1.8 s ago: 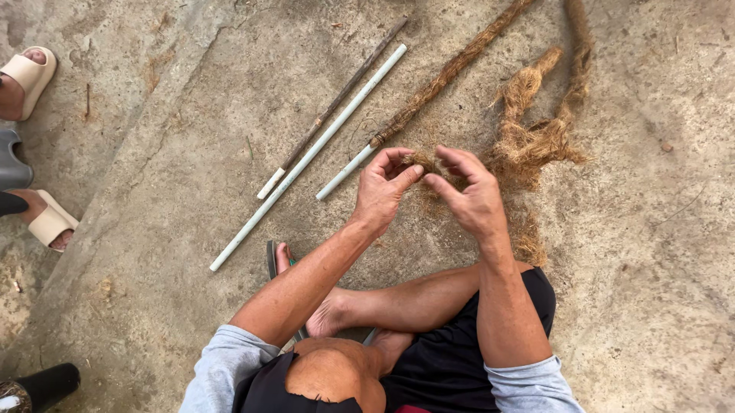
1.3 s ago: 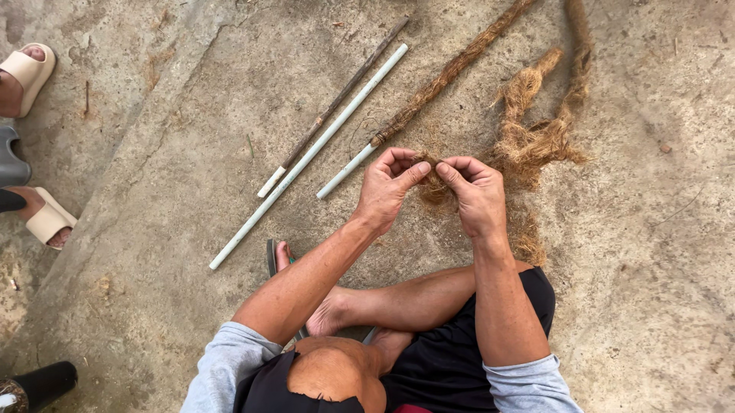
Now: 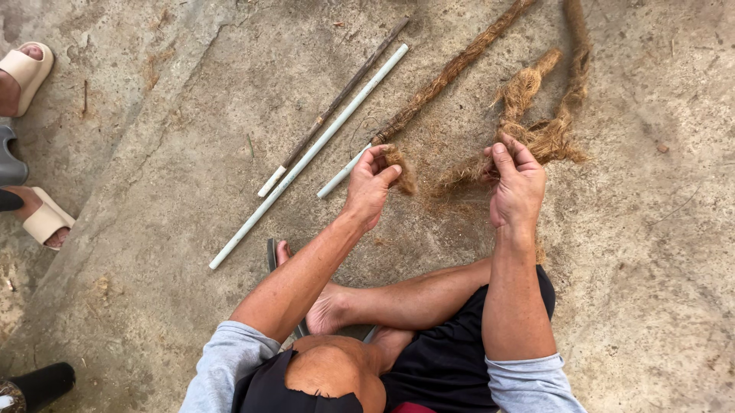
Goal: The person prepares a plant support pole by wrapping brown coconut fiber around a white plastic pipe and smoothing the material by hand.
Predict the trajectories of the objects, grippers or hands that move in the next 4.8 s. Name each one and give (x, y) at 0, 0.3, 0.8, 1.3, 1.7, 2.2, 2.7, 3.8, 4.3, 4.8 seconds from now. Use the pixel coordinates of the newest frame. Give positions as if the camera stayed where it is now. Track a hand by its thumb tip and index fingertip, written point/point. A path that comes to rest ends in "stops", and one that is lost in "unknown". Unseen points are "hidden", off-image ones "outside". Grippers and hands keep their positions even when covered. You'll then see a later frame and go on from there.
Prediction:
long twisted coconut fiber bundle: (542, 133) (530, 138) (506, 113) (503, 137) stops
coconut fiber tuft: (397, 170) (396, 175) (407, 183) (418, 183) (443, 181) (432, 173) (436, 176) (426, 181) (441, 176) (424, 159)
small coconut husk scrap: hidden hidden hidden (603, 158) (624, 199) stops
left hand: (399, 169)/(394, 149) (396, 176)/(393, 156) (403, 182)/(400, 164) (414, 180)/(412, 158) (438, 182)/(438, 162) (430, 176)/(429, 158) (436, 181)/(436, 165) (420, 177)/(422, 162) (431, 167)/(435, 154) (408, 146)/(409, 133)
right hand: (499, 146)/(501, 135) (557, 151)/(556, 143) (517, 137)/(514, 132) (591, 164)/(610, 148) (471, 164)/(472, 147) (441, 180)/(442, 161) (457, 162)/(454, 160) (532, 154)/(534, 155) (471, 170)/(475, 147) (436, 184)/(438, 158)

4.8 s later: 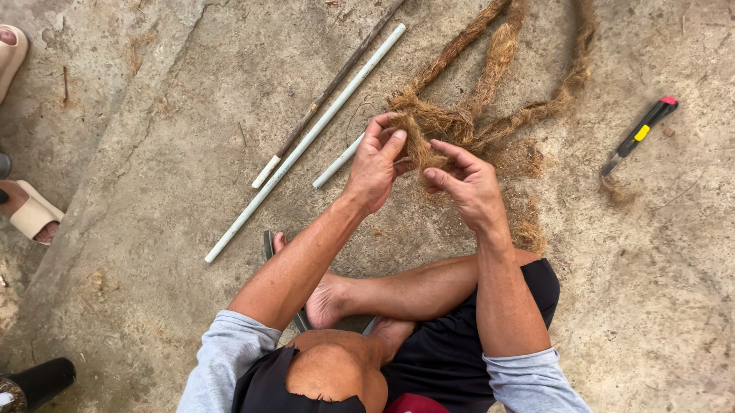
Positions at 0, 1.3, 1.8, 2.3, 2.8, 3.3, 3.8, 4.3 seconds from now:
left hand: (400, 134)/(401, 120) (420, 149)/(415, 151) (423, 148)/(420, 133) (423, 144)/(421, 141) (424, 146)/(427, 141) (421, 161)/(418, 152) (424, 157)/(416, 155) (425, 154)/(429, 142)
right hand: (430, 173)/(432, 146) (432, 151)/(438, 146) (435, 148)/(436, 142) (434, 145)/(439, 133) (434, 149)/(434, 136) (430, 152)/(430, 142) (433, 147)/(432, 137) (443, 143)/(443, 134)

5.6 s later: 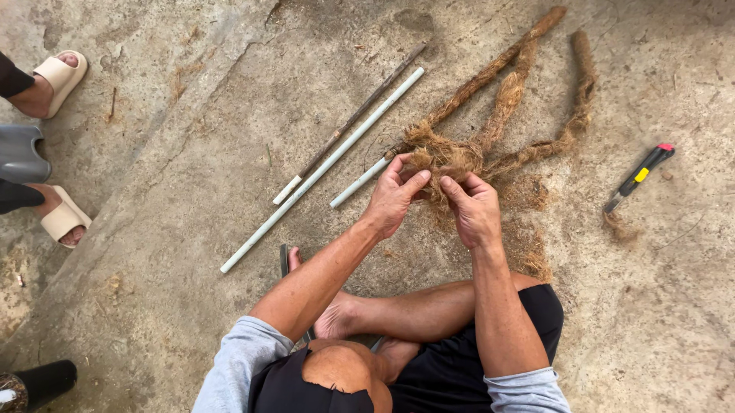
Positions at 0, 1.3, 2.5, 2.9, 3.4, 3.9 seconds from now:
coconut fiber tuft: (432, 172) (400, 178) (453, 196) (445, 195) (439, 179) (429, 176)
left hand: (427, 175)/(425, 160) (409, 179)/(407, 170) (457, 202)/(459, 194) (441, 190)/(447, 187) (421, 176)/(423, 178) (424, 180)/(423, 177)
right hand: (451, 180)/(448, 174) (557, 169)/(548, 168) (487, 198)/(485, 184) (464, 197)/(460, 191) (488, 189)/(485, 185) (462, 197)/(464, 187)

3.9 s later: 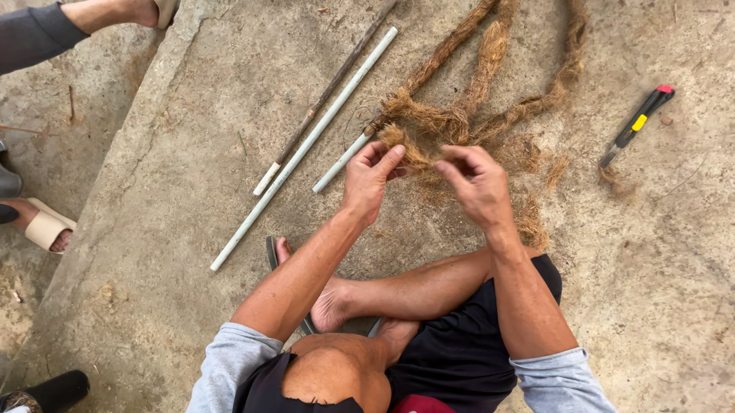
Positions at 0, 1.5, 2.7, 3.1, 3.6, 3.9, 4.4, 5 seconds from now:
coconut fiber tuft: (404, 148) (422, 156) (504, 144) (468, 156) (445, 173) (432, 172) (433, 176) (439, 180)
coconut fiber tuft: hidden hidden (388, 162) (405, 181) (415, 158) stops
left hand: (399, 153)/(399, 149) (417, 169)/(411, 169) (391, 164)/(392, 157) (416, 192)/(410, 144) (426, 175)/(430, 169) (421, 172)/(423, 164) (431, 182)/(433, 175) (429, 189)/(431, 185)
right hand: (442, 167)/(444, 155) (436, 167)/(440, 143) (521, 140)/(517, 137) (466, 161)/(479, 128) (440, 179)/(444, 157) (439, 180)/(440, 167) (441, 180)/(442, 162) (452, 177)/(449, 169)

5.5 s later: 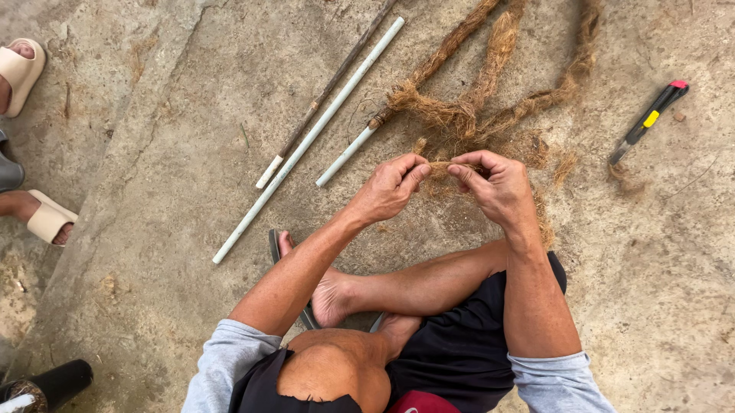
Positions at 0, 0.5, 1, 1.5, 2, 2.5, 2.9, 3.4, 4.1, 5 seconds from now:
coconut fiber tuft: (439, 169) (440, 172) (439, 172) (437, 173) (447, 175) (444, 173) (440, 171) (565, 127) (564, 152) (564, 152)
coconut fiber tuft: (419, 146) (419, 146) (419, 146) (419, 146) (419, 146) (419, 146) (419, 146) (419, 146) (419, 146) (442, 153)
left hand: (426, 171)/(427, 179) (427, 169)/(417, 188) (427, 171)/(434, 153) (434, 175)/(438, 178) (433, 181)/(437, 182) (433, 181)/(439, 173) (430, 175)/(434, 173) (420, 178)/(410, 151) (400, 176)/(402, 176) (422, 175)/(421, 160)
right hand: (452, 169)/(452, 162) (452, 161)/(454, 179) (448, 164)/(452, 186) (438, 180)/(437, 169) (452, 164)/(450, 162) (452, 167)/(449, 162) (446, 176)/(446, 164) (568, 146)/(576, 144) (484, 151)/(483, 145) (445, 149)/(452, 142)

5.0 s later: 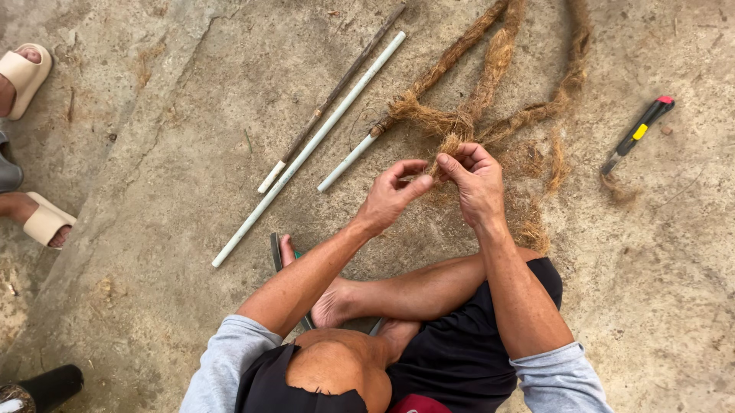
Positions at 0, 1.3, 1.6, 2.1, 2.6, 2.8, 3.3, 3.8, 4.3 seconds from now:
coconut fiber tuft: (443, 157) (428, 172) (429, 171) (427, 150) (486, 142) (493, 143) (465, 147) (448, 159) (465, 148)
left hand: (423, 183)/(422, 169) (429, 169)/(428, 166) (426, 165)/(428, 163) (394, 149)/(396, 144) (373, 155)/(373, 153) (383, 172)/(382, 173) (420, 173)/(406, 140) (426, 171)/(430, 164) (396, 169)/(400, 169)
right hand: (444, 157)/(451, 151) (438, 161)/(436, 153) (441, 163)/(439, 156) (465, 146)/(460, 146) (534, 130)/(530, 133) (546, 132)/(542, 134) (500, 139)/(506, 130) (447, 162)/(449, 151) (495, 138)/(501, 133)

